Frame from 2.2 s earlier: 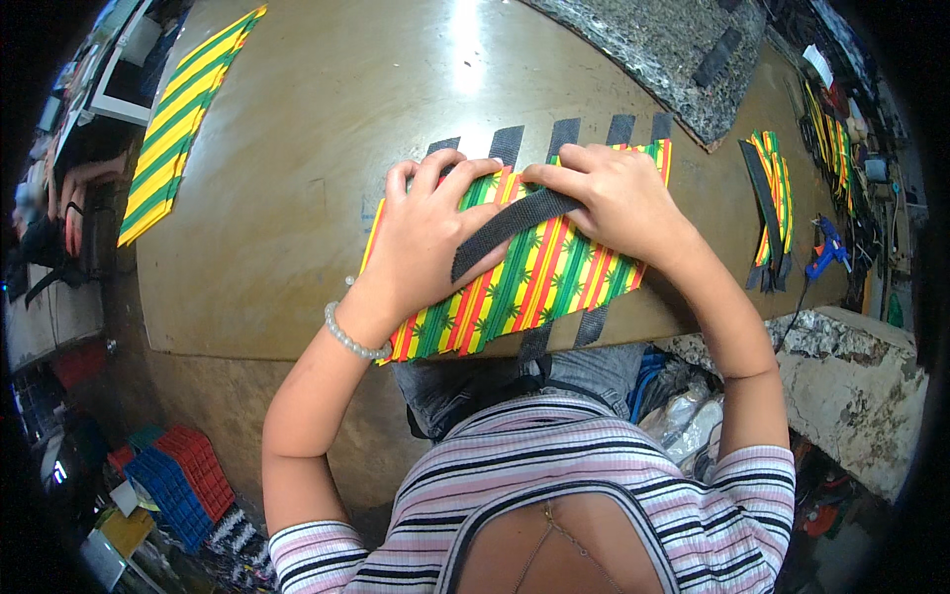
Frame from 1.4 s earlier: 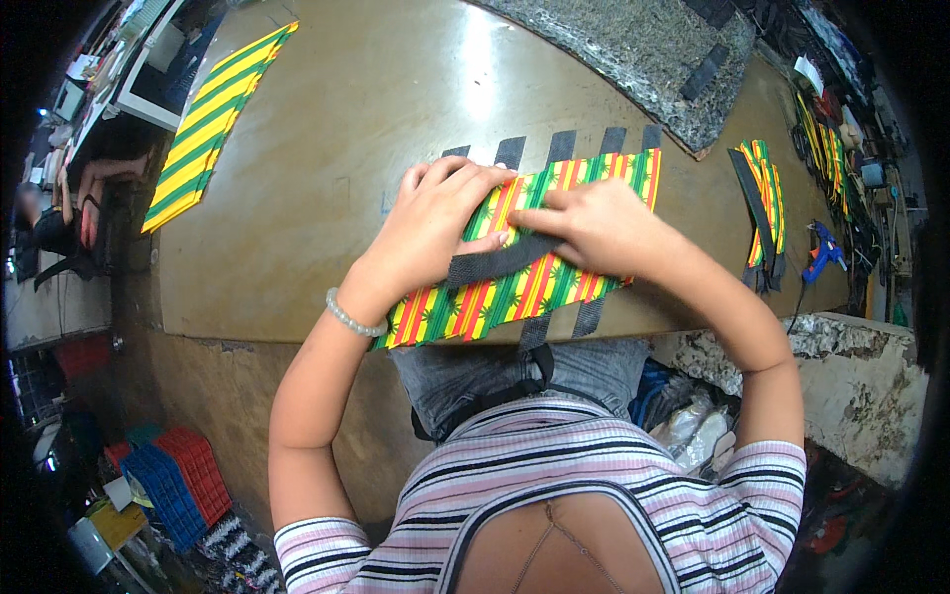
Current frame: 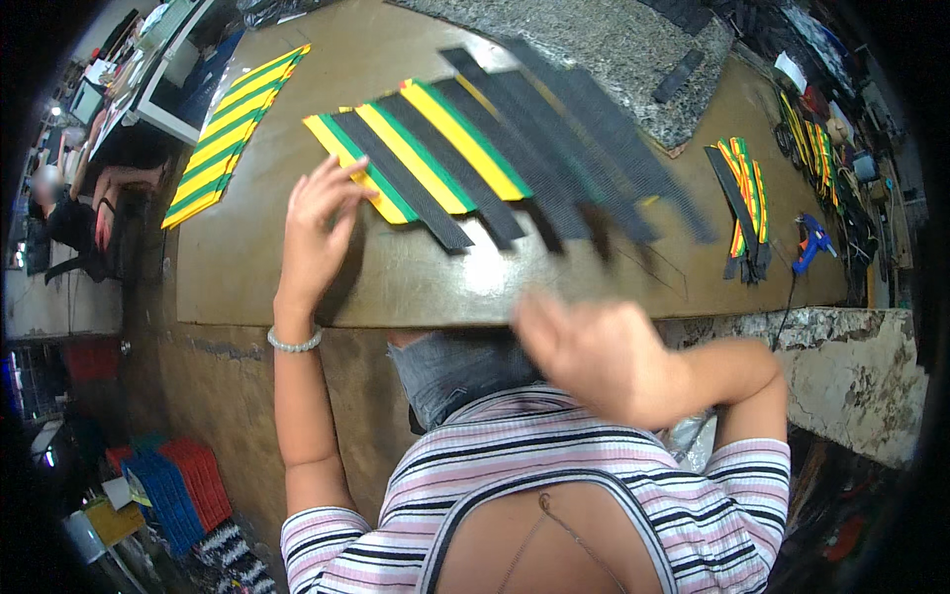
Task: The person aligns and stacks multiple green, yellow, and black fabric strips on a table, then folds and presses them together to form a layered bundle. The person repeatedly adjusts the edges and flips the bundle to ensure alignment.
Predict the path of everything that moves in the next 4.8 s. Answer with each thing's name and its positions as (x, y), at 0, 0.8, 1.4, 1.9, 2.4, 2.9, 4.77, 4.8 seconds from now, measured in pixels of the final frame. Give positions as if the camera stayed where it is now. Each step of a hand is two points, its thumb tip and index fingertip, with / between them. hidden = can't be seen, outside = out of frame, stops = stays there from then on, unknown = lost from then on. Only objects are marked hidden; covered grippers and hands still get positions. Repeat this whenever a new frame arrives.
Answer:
green, yellow and red striped fabric panel: (497, 148) (456, 202) (452, 214) (455, 211) (453, 212) (449, 213) (455, 209) (455, 209)
black webbing strip: (594, 238) (559, 230) (479, 169) (453, 158) (446, 149) (449, 167) (447, 185) (447, 185)
left hand: (338, 206)/(363, 184) (453, 267)/(450, 223) (425, 263)/(423, 245) (437, 264)/(430, 264) (427, 272)/(423, 260) (436, 284)/(434, 260) (443, 303)/(459, 264) (444, 303)/(459, 264)
right hand: (575, 311)/(543, 280) (536, 246)/(531, 233) (460, 216)/(462, 203) (442, 212)/(431, 206) (439, 221)/(443, 204) (439, 235)/(472, 219) (434, 164)/(453, 148) (435, 164)/(452, 148)

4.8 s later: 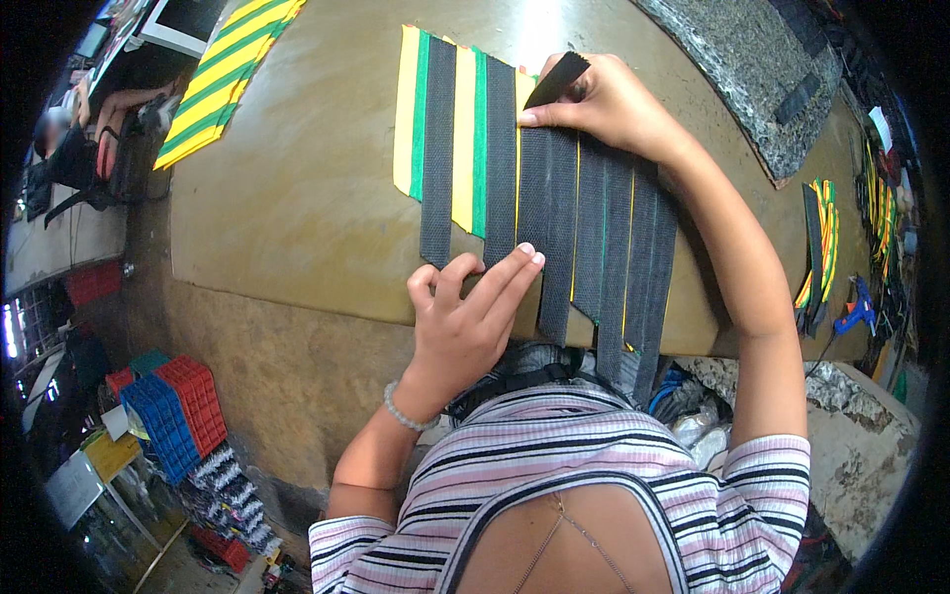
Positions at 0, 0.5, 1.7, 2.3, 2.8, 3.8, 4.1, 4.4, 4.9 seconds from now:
green, yellow and red striped fabric panel: (537, 186) (538, 184) (552, 183) (554, 187) (539, 184) (586, 215) (607, 218) (588, 208) (588, 208)
black webbing strip: (536, 156) (535, 155) (531, 126) (531, 126) (526, 132) (580, 194) stops
black webbing strip: (799, 98) (799, 98) (799, 98) (799, 98) (799, 98) (804, 103) (796, 101) (859, 83) (591, 222)
left hand: (503, 298)/(532, 258) (503, 301)/(530, 261) (523, 240)/(540, 165) (522, 235)/(539, 162) (535, 232)/(540, 166) (577, 302)/(564, 242) (558, 293)/(556, 253) (557, 320)/(575, 296) (558, 332)/(554, 311)
right hand: (520, 122)/(542, 103) (519, 123)/(540, 105) (517, 87)/(539, 83) (518, 89)/(542, 78) (552, 129)/(538, 112) (783, 128)/(777, 99) (772, 122)/(769, 105) (858, 102)/(859, 85) (575, 350)/(553, 300)

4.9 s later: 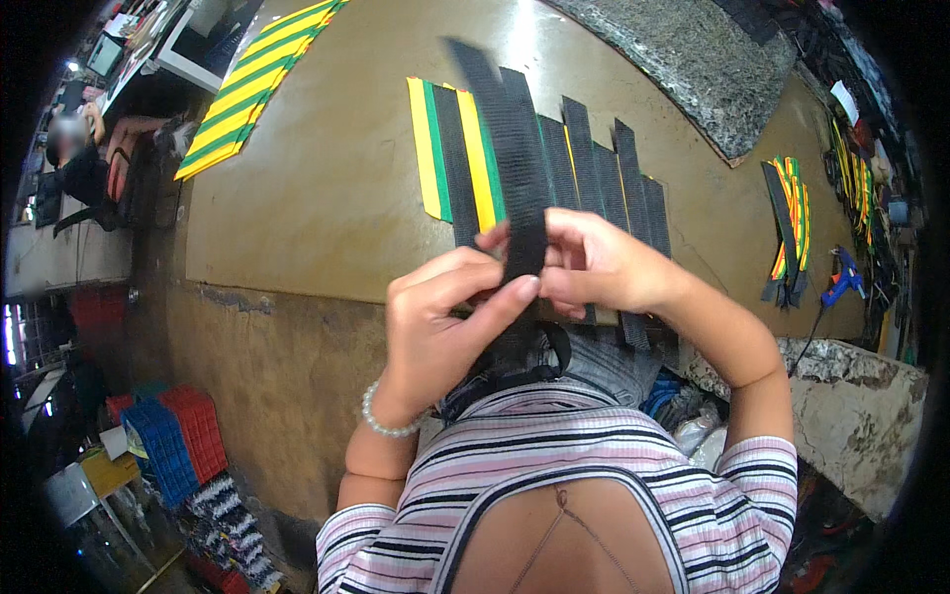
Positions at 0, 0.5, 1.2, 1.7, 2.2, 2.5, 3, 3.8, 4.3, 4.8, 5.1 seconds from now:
green, yellow and red striped fabric panel: (549, 186) (549, 186) (529, 201) stops
black webbing strip: (520, 171) (495, 124) (488, 129) (490, 130) (490, 134) (485, 144) (483, 150) stops
left hand: (518, 284)/(514, 268) (483, 260)/(480, 239) (483, 256)/(478, 217) (483, 262)/(494, 234) (485, 265)/(498, 239) (489, 269)/(500, 238) (488, 277)/(502, 241) (494, 261)/(501, 238) (500, 233)/(498, 219) (502, 235)/(494, 189) (503, 237)/(495, 192)
right hand: (529, 289)/(512, 259) (489, 188)/(514, 181) (483, 183)/(512, 171) (484, 182)/(512, 169) (484, 185)/(513, 171) (479, 160)/(509, 144) (479, 148)/(498, 140) (480, 148)/(487, 135) (478, 143)/(500, 142) (480, 145)/(507, 146) (481, 145)/(498, 145)

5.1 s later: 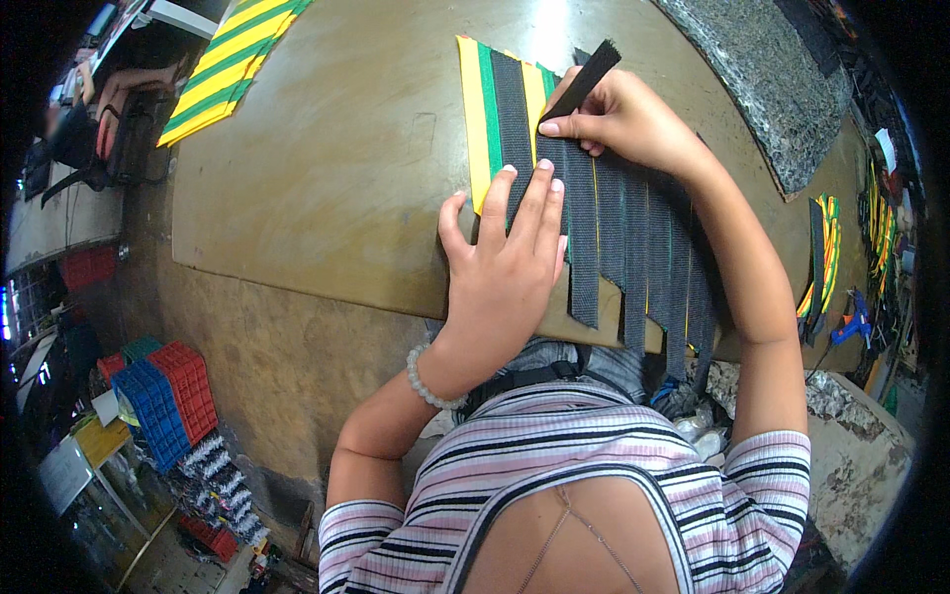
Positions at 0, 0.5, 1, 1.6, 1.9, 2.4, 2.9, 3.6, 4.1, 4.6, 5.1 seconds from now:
green, yellow and red striped fabric panel: (588, 203) (587, 206) (591, 196) (590, 194) (592, 196) (590, 207) (606, 226) (639, 226) (634, 227) (660, 223) (665, 242)
black webbing strip: (552, 143) (550, 144) (545, 133) (544, 132) (546, 132) (546, 118) (545, 125) (615, 172) stops
black webbing strip: hidden hidden hidden hidden hidden hidden hidden hidden (824, 76) hidden (807, 351)
left hand: (554, 244)/(552, 192) (552, 244)/(552, 191) (548, 244)/(552, 187) (548, 243)/(552, 188) (549, 242)/(552, 187) (550, 197)/(549, 157) (536, 213)/(534, 174) (584, 266)/(588, 221) (581, 274)/(583, 235) (594, 269)/(597, 223) (637, 385)/(649, 359)
right hand: (541, 132)/(558, 133) (537, 136)/(575, 138) (534, 86)/(557, 83) (529, 87)/(539, 70) (529, 87)/(545, 74) (544, 94)/(539, 80) (529, 130)/(529, 114) (824, 107)/(822, 102) (812, 78)/(811, 78) unknown

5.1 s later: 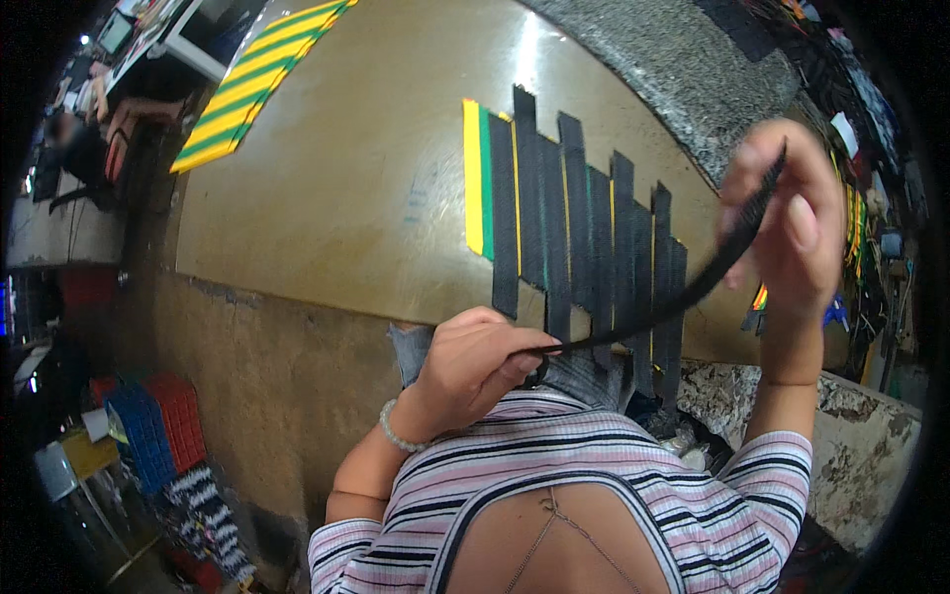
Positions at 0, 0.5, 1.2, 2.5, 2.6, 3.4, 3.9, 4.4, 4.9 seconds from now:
green, yellow and red striped fabric panel: (576, 226) (576, 226) (554, 236) (557, 229) (558, 228) (558, 229) (556, 229) (559, 228) (559, 222)
black webbing strip: (698, 290) (537, 163) (496, 155) (482, 161) (481, 163) (483, 163) (481, 165) (480, 155) (484, 147)
left hand: (543, 356)/(553, 333) (481, 299)/(484, 302) (463, 275)/(466, 250) (466, 291)/(485, 255) (466, 292)/(485, 255) (466, 292)/(485, 256) (469, 289)/(484, 257) (482, 225)/(487, 179) (480, 232)/(486, 180)
right hand: (779, 192)/(727, 152) (511, 196)/(518, 200) (474, 198)/(508, 198) (474, 154)/(492, 142) (477, 154)/(491, 141) (474, 153)/(479, 141) (475, 156)/(483, 141) (471, 152)/(497, 139) (470, 119)/(486, 115)

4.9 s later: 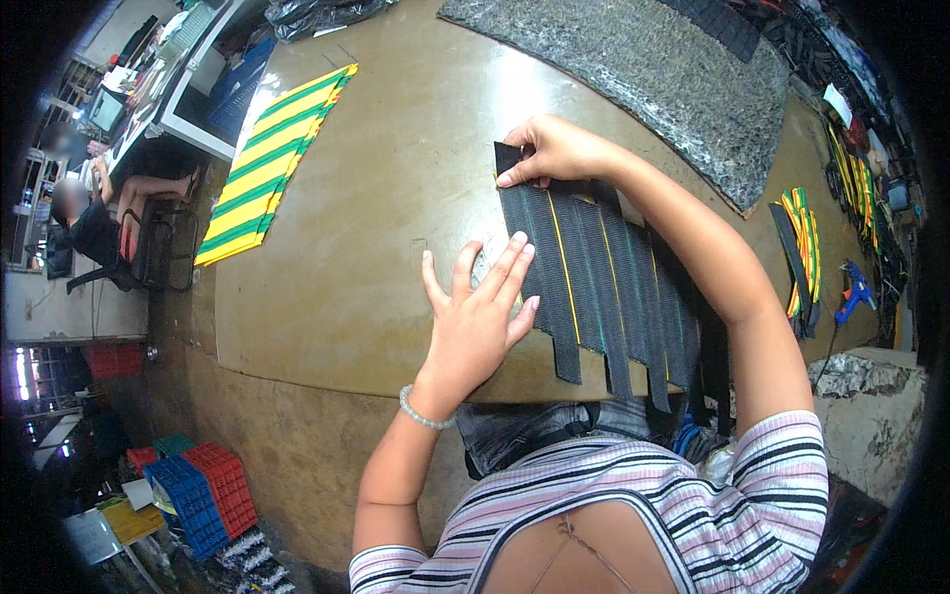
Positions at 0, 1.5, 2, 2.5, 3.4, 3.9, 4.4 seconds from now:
green, yellow and red striped fabric panel: (606, 282) (622, 273) (622, 295) (631, 249) (567, 323) (582, 337) (561, 342)
left hand: (530, 302)/(528, 250) (497, 308)/(498, 288) (537, 216)/(505, 190) (373, 286)/(381, 267) (682, 274)/(665, 227) (693, 270)/(678, 257) (681, 265)/(662, 254)
right hand: (500, 186)/(513, 179) (516, 288)/(506, 278) (682, 289)/(696, 262) (706, 348)/(699, 328) (684, 264)/(688, 244) (707, 245)/(712, 206) (689, 262)/(687, 266)

